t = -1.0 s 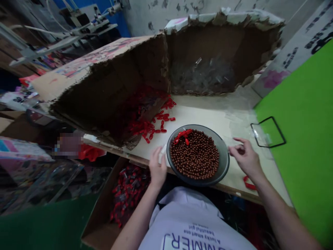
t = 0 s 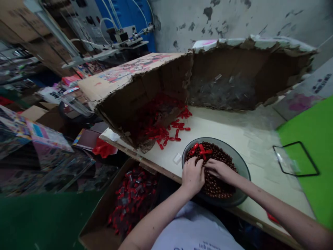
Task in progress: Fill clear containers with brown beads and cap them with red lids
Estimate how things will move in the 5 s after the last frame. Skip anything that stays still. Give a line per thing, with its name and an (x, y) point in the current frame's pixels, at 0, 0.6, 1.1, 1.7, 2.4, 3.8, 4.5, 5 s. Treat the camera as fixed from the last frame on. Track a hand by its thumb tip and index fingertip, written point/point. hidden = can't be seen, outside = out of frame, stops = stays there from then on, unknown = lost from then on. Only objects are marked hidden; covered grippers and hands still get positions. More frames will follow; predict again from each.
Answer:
clear plastic container: (205, 165) (220, 162) (224, 165) (210, 165) (217, 161) (200, 169) (220, 172) (216, 174)
red plastic lid: hidden hidden hidden hidden hidden (207, 158) (226, 169) (221, 173)
left hand: (203, 168)/(204, 160) (215, 170)/(219, 157) (202, 167)/(209, 162) (207, 163)/(213, 164) (218, 169)/(222, 158) (199, 170)/(200, 166) (222, 175)/(223, 171) (219, 177)/(223, 177)
right hand: (207, 170)/(204, 171) (223, 165)/(220, 159) (225, 170)/(222, 166) (215, 171)/(209, 169) (219, 166)/(218, 159) (212, 161)/(209, 158) (227, 168)/(223, 163) (219, 175)/(218, 172)

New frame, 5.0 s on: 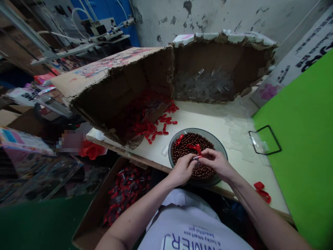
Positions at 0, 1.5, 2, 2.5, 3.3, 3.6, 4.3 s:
clear plastic container: (196, 159) (184, 166) hidden hidden hidden hidden hidden
red plastic lid: (200, 158) (189, 165) hidden hidden hidden hidden hidden
clear plastic container: hidden hidden hidden hidden (191, 156) (191, 155) (200, 144)
left hand: (198, 161)/(202, 161) (181, 155)/(179, 168) (123, 183)/(117, 183) (186, 155)/(191, 152) (186, 159)/(191, 153) (183, 157)/(191, 150) (200, 151)/(200, 144)
right hand: (198, 159)/(198, 157) (208, 139)/(198, 142) (243, 154)/(246, 152) unknown

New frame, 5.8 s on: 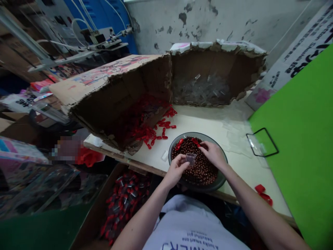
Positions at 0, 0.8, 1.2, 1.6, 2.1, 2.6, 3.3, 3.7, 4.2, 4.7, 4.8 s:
clear plastic container: (190, 160) (192, 158) (195, 159) (194, 160) (191, 161) (191, 156) (204, 173) (208, 174) (203, 173) (207, 195) (206, 195)
red plastic lid: (196, 143) (201, 147) (197, 153) (197, 155) (197, 158) (197, 153) (210, 170) (213, 171) (208, 172) (212, 195) (211, 195)
left hand: (191, 163)/(191, 160) (192, 156)/(192, 156) (195, 158)/(195, 157) (194, 159)/(196, 156) (198, 165)/(197, 157) (201, 162)/(198, 157) (205, 162)/(201, 175) (208, 162)/(207, 176) (204, 163)/(202, 177) (210, 183)/(212, 194) (208, 185)/(210, 195)
right hand: (201, 146)/(200, 145) (201, 151)/(197, 145) (202, 158)/(195, 148) (201, 161)/(196, 149) (201, 165)/(196, 150) (202, 153)/(195, 145) (209, 140)/(198, 140) (213, 141)/(202, 144) (207, 144)/(199, 147) (198, 161)/(188, 166) (198, 163)/(188, 168)

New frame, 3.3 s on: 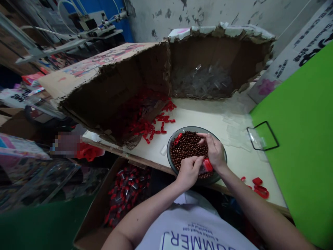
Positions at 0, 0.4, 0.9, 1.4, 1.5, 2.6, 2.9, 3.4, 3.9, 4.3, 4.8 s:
clear plastic container: (202, 168) (206, 169) (200, 168) (204, 189) (203, 189) (121, 182) hidden hidden hidden hidden hidden
red plastic lid: (208, 165) (210, 165) (206, 166) (209, 189) (208, 190) hidden hidden hidden hidden hidden hidden
clear plastic container: (163, 150) (163, 150) (163, 150) (163, 150) (163, 150) (163, 150) (163, 150) (169, 146) (178, 145) (185, 145) (194, 145)
left hand: (203, 157)/(199, 170) (206, 157)/(204, 170) (202, 158)/(199, 171) (207, 178)/(209, 188) (205, 179)/(207, 189) (124, 179)/(125, 178) (156, 155)/(155, 151) (170, 149)/(165, 143) (190, 151)/(194, 149) (180, 149)/(188, 143) (187, 149)/(192, 141)
right hand: (208, 135)/(196, 135) (212, 136)/(200, 139) (206, 138)/(197, 142) (196, 156)/(185, 162) (196, 158)/(186, 163) (182, 140)/(177, 138) (192, 143)/(186, 138) (189, 153)/(186, 148) (204, 148)/(201, 149) (191, 157)/(186, 157) (193, 150)/(192, 144)

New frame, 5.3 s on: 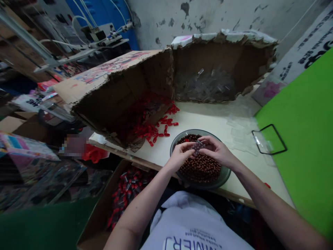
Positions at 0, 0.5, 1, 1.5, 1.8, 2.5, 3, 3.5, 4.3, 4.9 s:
clear plastic container: (198, 147) (199, 151) (194, 152) (179, 146) (183, 145) (194, 153) (197, 160) (199, 163) (205, 168) (205, 166)
red plastic lid: hidden hidden hidden (192, 145) (198, 145) (202, 152) (203, 159) (205, 162) (213, 168) (211, 165)
red plastic lid: hidden hidden hidden (185, 141) (185, 141) (185, 141) (199, 147) (207, 148) hidden hidden
left hand: (197, 151)/(198, 144) (197, 157)/(198, 147) (192, 157)/(194, 148) (179, 148)/(178, 145) (182, 150)/(183, 142) (198, 154)/(199, 153) (199, 156)/(200, 157) (201, 158)/(202, 160) (208, 162)/(205, 164) (206, 153)/(203, 164)
right hand: (200, 150)/(198, 140) (202, 155)/(203, 149) (203, 157)/(202, 157) (190, 148)/(190, 146) (195, 146)/(194, 145) (201, 154)/(201, 152) (206, 140)/(200, 145) (205, 137)/(197, 141) (204, 139)/(189, 142) (213, 138)/(196, 142)

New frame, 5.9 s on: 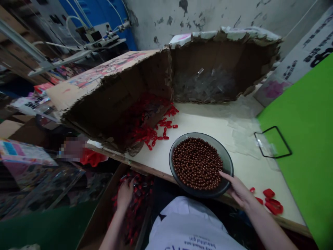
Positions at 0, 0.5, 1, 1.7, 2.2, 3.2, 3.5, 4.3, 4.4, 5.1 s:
grey bowl of brown beads: (201, 165) (205, 158) (199, 144) (222, 169) (205, 172) (196, 159) stops
handful of red lids: (155, 135) (155, 135) (155, 135) (155, 135) (155, 135) (155, 135) (155, 135) (161, 135) (161, 132) (171, 128)
left hand: (134, 178)/(134, 178) (180, 150)/(178, 144) (177, 141)/(176, 137) (192, 161)/(191, 154) (176, 166)/(175, 158) (170, 157)/(169, 147) (157, 149)/(157, 139) (161, 140)/(154, 130) (163, 138)/(158, 129) (172, 134)/(170, 124)
right hand: (219, 172)/(216, 170) (221, 169)/(221, 165) (215, 160)/(215, 157) (238, 185)/(239, 180) (224, 181)/(223, 175) (189, 135)/(187, 134) (209, 138)/(208, 133) (166, 138)/(159, 129) (165, 137)/(158, 130) (175, 131)/(167, 126)

